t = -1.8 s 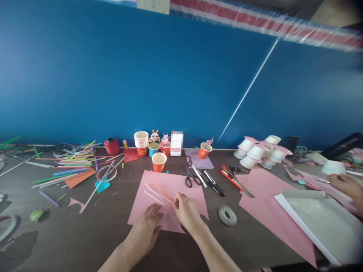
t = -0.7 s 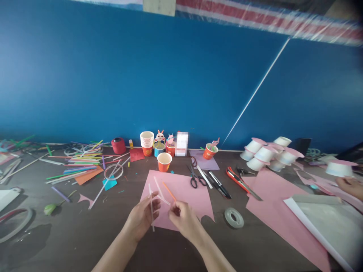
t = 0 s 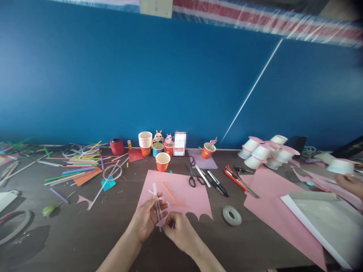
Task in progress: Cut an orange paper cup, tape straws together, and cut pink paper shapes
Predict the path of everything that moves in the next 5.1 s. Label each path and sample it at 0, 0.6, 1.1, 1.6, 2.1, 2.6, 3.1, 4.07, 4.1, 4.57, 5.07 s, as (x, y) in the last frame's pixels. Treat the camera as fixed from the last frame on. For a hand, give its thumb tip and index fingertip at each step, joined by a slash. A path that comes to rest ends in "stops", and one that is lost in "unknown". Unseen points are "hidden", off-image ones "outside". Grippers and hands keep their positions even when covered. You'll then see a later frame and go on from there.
bunch of translucent white straws: (158, 207) (160, 218) (166, 236) (166, 231) (166, 225) (181, 223) (186, 228) stops
short pale straw: (158, 196) (158, 196) (158, 196) (158, 196) (158, 196) (148, 224) hidden hidden hidden hidden hidden
orange straw: (171, 193) (171, 193) (171, 193) (171, 193) (171, 193) (171, 193) (175, 200) hidden hidden hidden hidden
left hand: (157, 196)/(161, 193) (163, 203)/(167, 208) (171, 223)/(174, 232) (170, 223)/(173, 233) (169, 219)/(172, 228) (150, 225)/(153, 222) (172, 196)/(173, 195) (95, 174)/(99, 171) (91, 176)/(95, 172) (80, 177)/(82, 175) unknown
right hand: (168, 225)/(167, 229) (169, 222)/(166, 215) (174, 218)/(171, 228) (169, 214)/(171, 227) (166, 210)/(170, 222) (184, 197)/(181, 203) (185, 202)/(183, 206) stops

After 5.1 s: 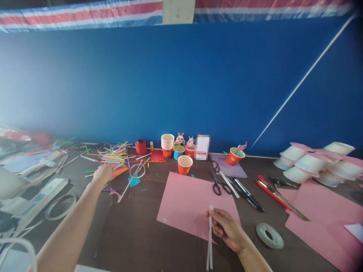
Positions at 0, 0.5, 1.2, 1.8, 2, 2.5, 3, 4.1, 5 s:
bunch of translucent white straws: (210, 237) (208, 236) (197, 229) (195, 237) (195, 238) (194, 238) (197, 237) (194, 237) (196, 227)
right hand: (210, 210)/(208, 215) (211, 208)/(207, 213) (199, 201)/(203, 211) (194, 203)/(194, 211) (192, 207)/(195, 215) (191, 207)/(191, 213) (194, 205)/(189, 206) (193, 204)/(191, 210) (191, 193)/(189, 196)

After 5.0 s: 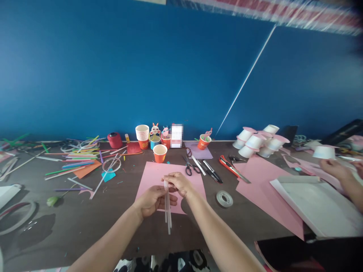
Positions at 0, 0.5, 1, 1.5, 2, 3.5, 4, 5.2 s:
left hand: (169, 188)/(174, 190) (171, 194)/(173, 193) (169, 188)/(172, 191) (169, 190)/(172, 193) (163, 186)/(167, 189) (160, 179)/(164, 181) stops
right hand: (163, 177)/(162, 180) (163, 178)/(162, 183) (164, 179)/(163, 185) (163, 184)/(163, 190) (165, 180)/(164, 185) (162, 196)/(158, 205) (163, 197)/(157, 204) (164, 197)/(156, 201)

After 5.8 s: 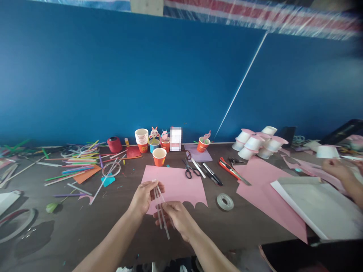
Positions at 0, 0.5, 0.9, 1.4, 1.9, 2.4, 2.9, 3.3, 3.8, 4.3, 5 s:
bunch of translucent white straws: (161, 209) (163, 208) (162, 207) (161, 203) (161, 200) (166, 203) (155, 189) (151, 186) (152, 183) (157, 191) (156, 194)
black-handled scissors: (189, 170) (189, 170) (189, 170) (189, 170) (189, 170) (189, 170) (189, 170) (190, 169) (182, 206) (175, 209) (179, 211)
left hand: (159, 181)/(160, 183) (161, 180)/(164, 184) (159, 179)/(163, 184) (158, 178)/(160, 181) (158, 179)/(159, 180) (162, 184)/(167, 186) (151, 180)/(155, 179) (145, 179)/(148, 177) (140, 180)/(142, 176) (145, 187)/(148, 182) (147, 189)/(149, 185)
right hand: (163, 201)/(156, 207) (158, 206)/(156, 217) (157, 207)/(155, 217) (161, 208)/(157, 216) (162, 208)/(159, 220) (169, 212)/(166, 226) (187, 178)/(189, 177) (190, 172)/(193, 171) (182, 212)/(178, 215) (171, 217)/(173, 219) (173, 216)/(178, 222)

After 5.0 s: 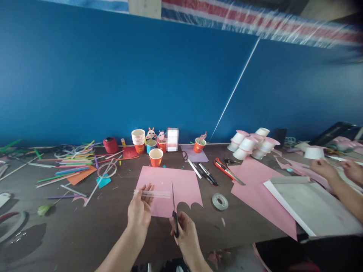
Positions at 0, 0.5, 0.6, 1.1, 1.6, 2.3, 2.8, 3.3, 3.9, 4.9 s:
bunch of translucent white straws: (153, 194) (164, 216) (164, 220) (164, 227) (165, 234) (162, 226) (160, 225) (160, 225) (160, 225) (157, 212)
black-handled scissors: (175, 211) (197, 181) (198, 180) (200, 187) stops
roll of clear tape: (220, 202) (220, 202) (220, 202) (220, 202) (220, 202) (220, 202) (220, 202) (220, 202) (220, 202) (187, 193)
left hand: (143, 190)/(145, 185) (159, 194)/(165, 198) (161, 197)/(167, 202) (167, 204)/(174, 210) (168, 209)/(177, 217) (165, 204)/(172, 207) (167, 202)/(171, 208) (166, 202)/(170, 208) (169, 206)/(172, 212) (163, 193)/(166, 195)
right hand: (169, 216)/(173, 222) (199, 187)/(202, 188) (200, 187)/(202, 186) (175, 191)/(172, 192) (166, 205)/(165, 208) (167, 197)/(169, 199) (166, 195)/(167, 198) (166, 197)/(165, 202) (167, 201)/(165, 204) (195, 198)/(189, 195)

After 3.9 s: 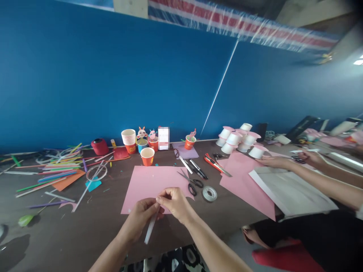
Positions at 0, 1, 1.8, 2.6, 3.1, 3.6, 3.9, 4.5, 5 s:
bunch of translucent white straws: (153, 221) (150, 209) (143, 189) (141, 192) (142, 192) (146, 190) (145, 191) (144, 192) (141, 194)
roll of clear tape: (209, 194) (177, 188) (152, 180) (152, 177) (154, 171) (154, 170) (152, 171) (151, 172) (148, 173)
left hand: (161, 202)/(164, 207) (154, 191)/(158, 192) (145, 177)/(146, 178) (145, 179)/(145, 180) (146, 178)/(148, 177) (149, 178)/(150, 177) (147, 178)/(148, 178) (145, 179)/(147, 179) (142, 180)/(142, 180)
right hand: (158, 197)/(156, 200) (185, 192)/(180, 190) (157, 183)/(155, 175) (158, 169)/(155, 170) (157, 174)/(154, 166) (158, 173)/(158, 167) (158, 174)/(159, 171) (156, 176)/(157, 174) (152, 178)/(154, 173)

